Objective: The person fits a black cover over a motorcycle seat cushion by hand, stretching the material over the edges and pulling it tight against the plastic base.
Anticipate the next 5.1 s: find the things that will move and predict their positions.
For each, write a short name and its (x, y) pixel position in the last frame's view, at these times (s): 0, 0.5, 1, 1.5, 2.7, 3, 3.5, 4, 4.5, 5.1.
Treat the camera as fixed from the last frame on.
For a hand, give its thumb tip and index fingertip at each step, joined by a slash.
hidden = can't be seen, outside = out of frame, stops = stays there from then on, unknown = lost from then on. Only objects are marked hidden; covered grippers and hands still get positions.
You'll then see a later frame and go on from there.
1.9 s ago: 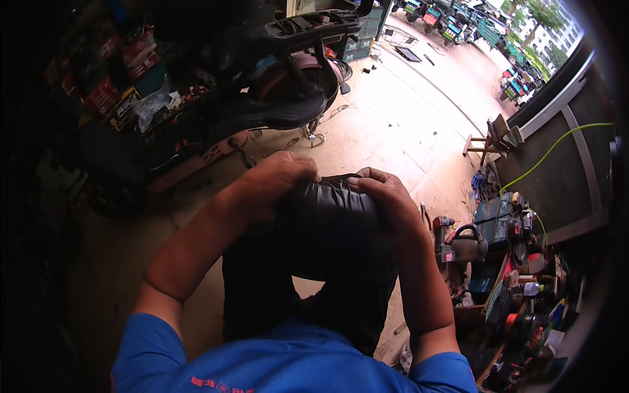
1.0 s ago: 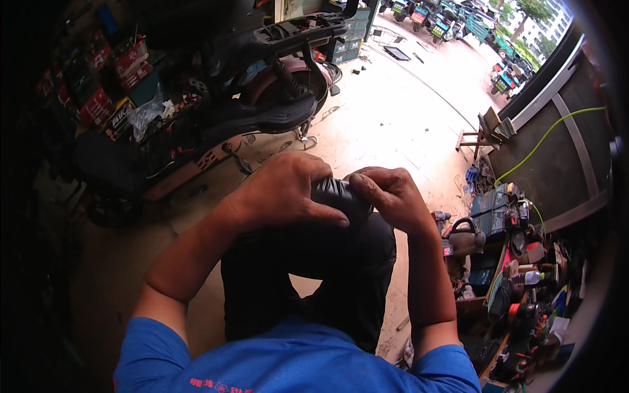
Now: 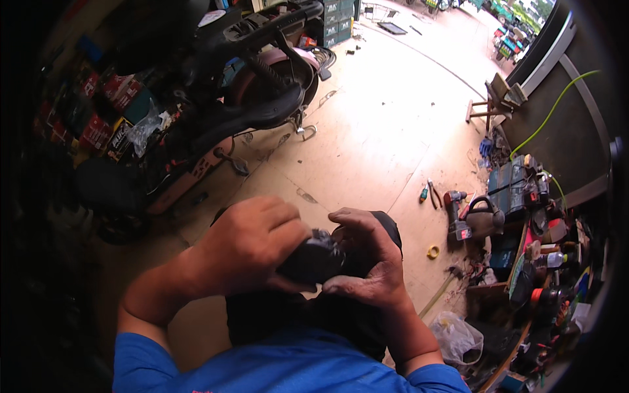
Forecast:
seat cushion with black cover: (313, 261) (312, 267) (312, 269) (312, 272) (317, 272) (316, 270) (317, 274) (316, 275) (317, 262) (324, 256)
left hand: (305, 279)/(299, 239) (307, 276)/(304, 253) (309, 278)/(309, 252) (312, 285)/(306, 254) (316, 288)/(317, 248) (323, 286)/(326, 240) (316, 289)/(316, 253) (318, 291)/(322, 253) (331, 271)/(318, 242) (334, 226)/(322, 219)
right hand: (319, 290)/(338, 217) (328, 263)/(313, 246) (330, 258)/(330, 250) (335, 251)/(333, 245) (324, 296)/(333, 256) (334, 283)/(335, 253) (330, 286)/(328, 260) (319, 297)/(323, 258) (305, 288)/(313, 241) (297, 266)/(336, 228)

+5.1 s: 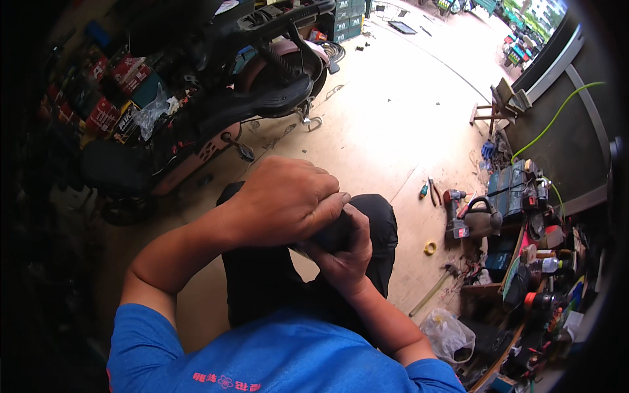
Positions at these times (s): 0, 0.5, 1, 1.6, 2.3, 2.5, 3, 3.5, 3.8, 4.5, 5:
seat cushion with black cover: (326, 234) (310, 209) (314, 201) (315, 191) (325, 157) (325, 157) (349, 176) (339, 159) (328, 150) (298, 140) (310, 142)
left hand: (338, 204)/(327, 197) (263, 183)/(283, 169) (281, 170)/(304, 159) (272, 135)/(313, 143) (277, 147)/(297, 155) (284, 149)/(302, 155) (319, 189)/(327, 170) (294, 181)/(310, 155) (321, 182)/(310, 160) (283, 140)/(289, 149) (262, 129)/(301, 128)
right hand: (299, 244)/(339, 208) (312, 231)/(347, 195) (331, 207)/(356, 172) (368, 133)/(347, 135) (383, 106)/(356, 111) (385, 113)/(355, 111) (391, 123)/(356, 122) (398, 112)/(369, 104) (370, 106)/(361, 104) (328, 135)/(337, 134) (347, 127)/(328, 139)

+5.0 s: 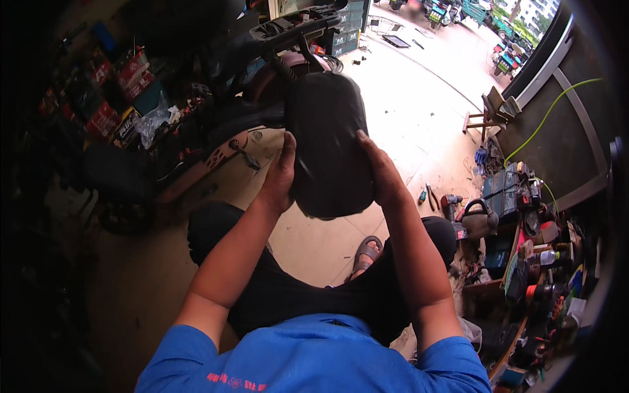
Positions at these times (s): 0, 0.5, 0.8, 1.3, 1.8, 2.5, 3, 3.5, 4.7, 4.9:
seat cushion with black cover: (327, 145) (357, 130) (345, 134) (346, 125) (333, 124) (336, 180) (323, 240) (323, 245) stops
left hand: (286, 131)/(317, 133) (332, 175)/(333, 167) (325, 162)/(328, 156) (295, 145)/(323, 135) (279, 143)/(311, 147) (269, 152)/(303, 150) (312, 189)/(320, 168) (314, 212)/(312, 178) (310, 189)/(309, 185) (312, 187)/(308, 184)
right hand: (362, 132)/(341, 144) (391, 123)/(367, 121) (376, 125)/(352, 126) (380, 123)/(361, 121) (360, 142)/(348, 136) (350, 185)/(352, 156) (364, 259)/(343, 254) (350, 210)/(347, 188) (332, 189)/(333, 177) (332, 186)/(332, 176)

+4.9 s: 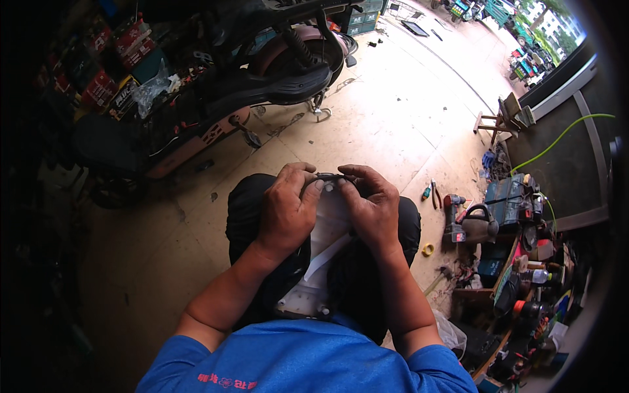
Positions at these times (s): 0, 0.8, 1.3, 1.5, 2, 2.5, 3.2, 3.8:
left hand: (318, 183)/(315, 179) (315, 186)/(319, 177) (316, 188)/(315, 181) (315, 193)/(313, 185) (314, 208)/(312, 199) (316, 190)/(319, 177) (306, 224)/(287, 175) (326, 256)/(299, 204)
right hand: (340, 183)/(342, 172) (341, 190)/(341, 178) (342, 194)/(344, 186) (341, 192)/(345, 185) (335, 193)/(335, 184) (339, 192)/(338, 181) (368, 238)/(375, 185) (351, 247)/(364, 212)

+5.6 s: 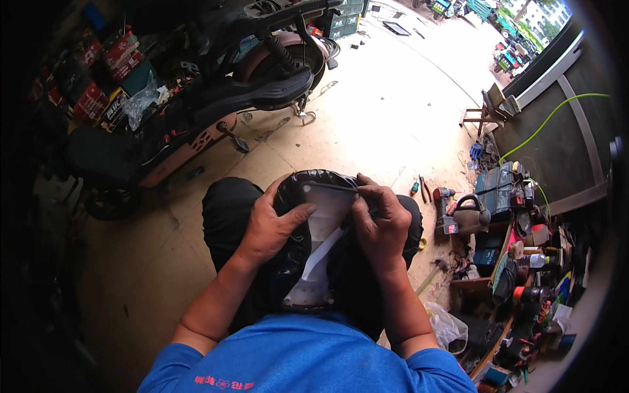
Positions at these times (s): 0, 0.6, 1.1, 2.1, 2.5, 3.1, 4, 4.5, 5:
seat cushion with black cover: (316, 241) (321, 241) (319, 244) (318, 239) (317, 244) (321, 241) (330, 228) (326, 188) (323, 170)
left hand: (315, 207)/(306, 181) (316, 209)/(306, 183) (314, 212)/(307, 185) (312, 199)/(297, 170) (326, 196)/(329, 176) (311, 181)/(321, 172) (300, 197)/(313, 201) (307, 182)/(307, 183) (291, 155)/(305, 168)
right hand: (356, 198)/(360, 188) (365, 201)/(365, 190) (360, 207)/(352, 190) (354, 202)/(352, 179) (346, 206)/(348, 184) (356, 208)/(352, 176) (371, 193)/(372, 165) (385, 157)/(366, 151) (344, 183)/(339, 183)

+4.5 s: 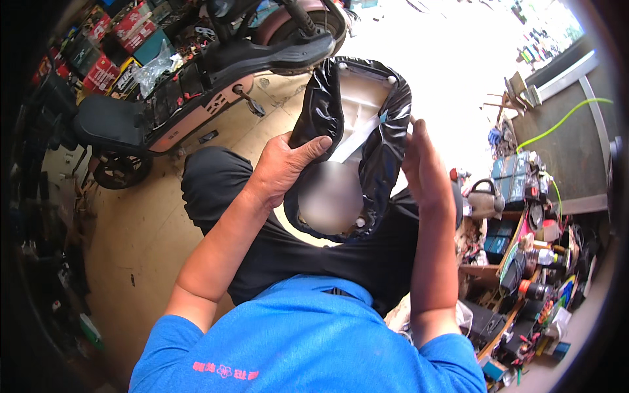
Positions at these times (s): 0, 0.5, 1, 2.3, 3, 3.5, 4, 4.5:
seat cushion with black cover: (349, 149) (346, 131) (360, 111) (342, 89) (326, 116) (330, 124) (333, 126) (346, 140)
left hand: (330, 140)/(328, 144) (314, 112)/(326, 129) (334, 124)/(315, 100) (263, 77)/(291, 77) (268, 94)/(297, 99) (286, 100)/(305, 103) (295, 108)/(310, 111) (289, 108)/(321, 108)
right hand: (412, 122)/(391, 116) (367, 146)/(362, 147) (362, 137)/(380, 124) (370, 150)/(393, 127) (378, 106)/(358, 107) (380, 114)/(373, 107) (379, 122)/(381, 105) (408, 112)/(371, 114)

